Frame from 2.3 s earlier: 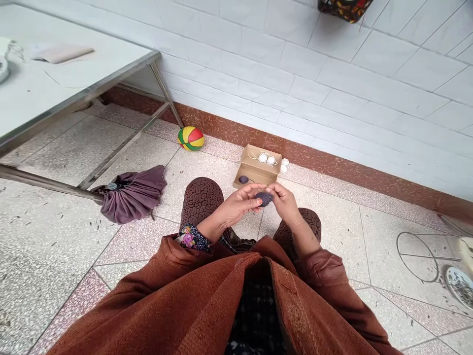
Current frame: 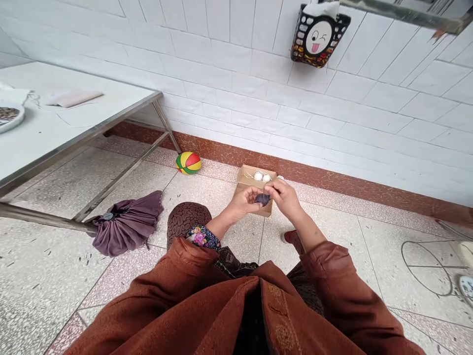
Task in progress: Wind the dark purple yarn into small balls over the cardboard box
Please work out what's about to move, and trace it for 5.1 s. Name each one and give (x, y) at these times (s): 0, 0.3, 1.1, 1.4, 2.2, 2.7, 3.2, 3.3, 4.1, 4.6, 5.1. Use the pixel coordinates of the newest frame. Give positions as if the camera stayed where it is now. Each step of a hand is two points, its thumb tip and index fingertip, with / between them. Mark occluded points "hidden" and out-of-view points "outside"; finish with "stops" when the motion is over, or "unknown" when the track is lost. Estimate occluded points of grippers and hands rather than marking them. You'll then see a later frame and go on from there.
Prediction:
dark purple yarn ball: (262, 199) (258, 191) (262, 211) (260, 199) (261, 198) (265, 213) (254, 199) (256, 201) (254, 200) (262, 210) (260, 206)
left hand: (265, 207)/(261, 195) (261, 196)/(255, 189) (263, 218)/(260, 208) (260, 202)/(257, 195) (261, 205)/(256, 194) (264, 221)/(261, 209) (256, 204)/(250, 195) (257, 208)/(252, 197) (255, 206)/(251, 195) (263, 217)/(262, 206) (258, 209)/(260, 202)
right hand: (264, 188)/(263, 194) (260, 202)/(258, 208) (266, 201)/(263, 203) (261, 208)/(257, 212) (263, 201)/(260, 207) (265, 196)/(264, 201) (250, 222)/(248, 226) (251, 221)/(248, 223) (252, 220)/(249, 223) (265, 196)/(264, 200) (262, 212)/(259, 216)

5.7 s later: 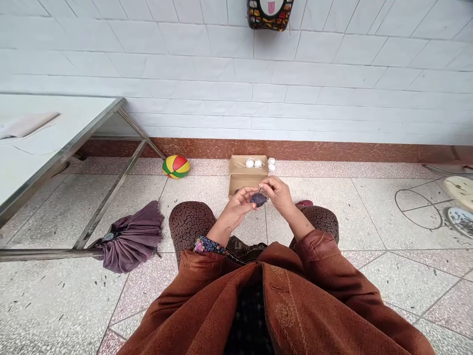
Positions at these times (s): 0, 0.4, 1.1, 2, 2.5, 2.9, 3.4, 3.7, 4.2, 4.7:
dark purple yarn ball: (259, 198) (247, 190) (260, 199) (260, 202) (248, 191) (258, 200) (252, 196) (252, 198) (260, 202) (250, 197)
left hand: (259, 205)/(258, 191) (248, 195)/(246, 187) (259, 205)/(260, 187) (261, 208)/(259, 189) (250, 194)/(247, 186) (261, 206)/(261, 194) (252, 198)/(250, 192) (255, 200)/(251, 194) (259, 203)/(260, 195) (255, 200)/(249, 192)
right hand: (258, 183)/(259, 188) (256, 204)/(254, 208) (262, 187)/(261, 194) (262, 189)/(262, 196) (256, 208)/(255, 211) (256, 193)/(254, 196) (258, 201)/(258, 206) (253, 213)/(250, 215) (263, 196)/(263, 202) (258, 209)/(256, 213)

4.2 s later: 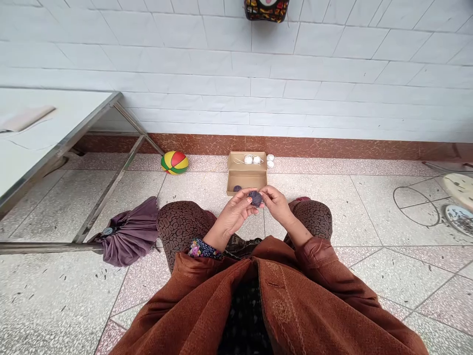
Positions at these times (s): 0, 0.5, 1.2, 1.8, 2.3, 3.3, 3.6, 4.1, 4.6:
dark purple yarn ball: (255, 198) (245, 193) (257, 203) (251, 200) (253, 202) (254, 203) (246, 197) (257, 208) (251, 199)
left hand: (254, 199)/(255, 191) (249, 196)/(245, 188) (258, 208)/(258, 194) (256, 207)/(253, 196) (254, 205)/(253, 194) (255, 208)/(253, 194) (249, 201)/(244, 192) (259, 214)/(258, 199) (254, 205)/(250, 194)
right hand: (258, 193)/(258, 198) (253, 205)/(252, 209) (259, 194)/(259, 201) (254, 210)/(252, 212) (256, 202)/(257, 208) (256, 198)/(255, 203) (253, 211)/(253, 215) (255, 197)/(254, 201) (255, 206)/(255, 211)

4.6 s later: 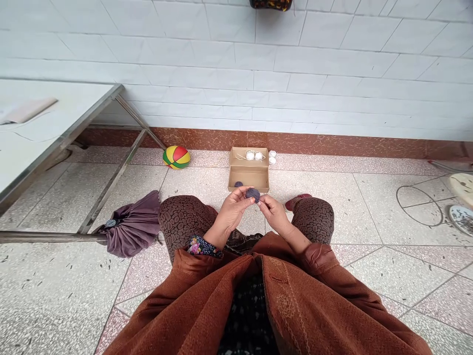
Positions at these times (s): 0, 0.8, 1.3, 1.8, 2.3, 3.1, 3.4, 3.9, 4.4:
dark purple yarn ball: (253, 194) (259, 204) (247, 193) (257, 201) (252, 197) (258, 203) (250, 195) (256, 203) (249, 196)
left hand: (256, 200)/(252, 189) (260, 208)/(260, 187) (251, 197)/(249, 186) (259, 206)/(262, 192) (254, 202)/(255, 189) (260, 210)/(263, 195) (253, 202)/(251, 189) (258, 211)/(252, 195) (252, 203)/(249, 191)
right hand: (257, 202)/(256, 207) (255, 189)/(255, 193) (257, 206)/(256, 210) (256, 191)/(255, 195) (255, 203)/(257, 210) (261, 194)/(262, 201) (256, 205)/(255, 209) (257, 193)/(256, 196) (255, 210)/(255, 214)

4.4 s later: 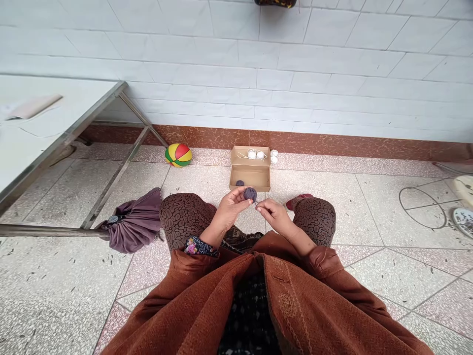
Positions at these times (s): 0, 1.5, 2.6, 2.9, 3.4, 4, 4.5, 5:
dark purple yarn ball: (251, 194) (260, 204) (261, 206) (248, 194) (261, 206) (248, 197) (252, 197) (256, 204)
left hand: (254, 201)/(251, 189) (261, 215)/(260, 194) (262, 216)/(262, 196) (252, 201)/(247, 188) (260, 217)/(262, 199) (252, 205)/(248, 193) (255, 204)/(254, 190) (258, 212)/(260, 197)
right hand: (256, 208)/(256, 213) (260, 191)/(258, 195) (262, 197)/(262, 204) (251, 216)/(248, 218) (263, 192)/(261, 197) (254, 213)/(252, 216) (256, 203)/(255, 207) (258, 200)/(255, 203)

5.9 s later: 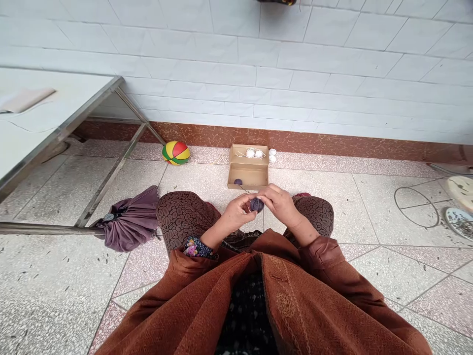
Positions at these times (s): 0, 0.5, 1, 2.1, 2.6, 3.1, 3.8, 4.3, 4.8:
dark purple yarn ball: (256, 204) (247, 197) (250, 197) (248, 198) (253, 200) (256, 207) (247, 195) (251, 198) (252, 201)
left hand: (257, 213)/(260, 197) (253, 204)/(251, 193) (251, 202)/(254, 188) (254, 204)/(249, 192) (254, 207)/(249, 195) (260, 214)/(254, 203) (251, 199)/(243, 192) (251, 202)/(248, 194) (257, 208)/(250, 198)
right hand: (257, 196)/(255, 198) (255, 206)/(252, 209) (255, 208)/(253, 211) (251, 213)/(249, 215) (259, 197)/(256, 202) (257, 200)/(254, 203) (249, 209)/(247, 210) (258, 196)/(254, 200) (255, 205)/(251, 206)

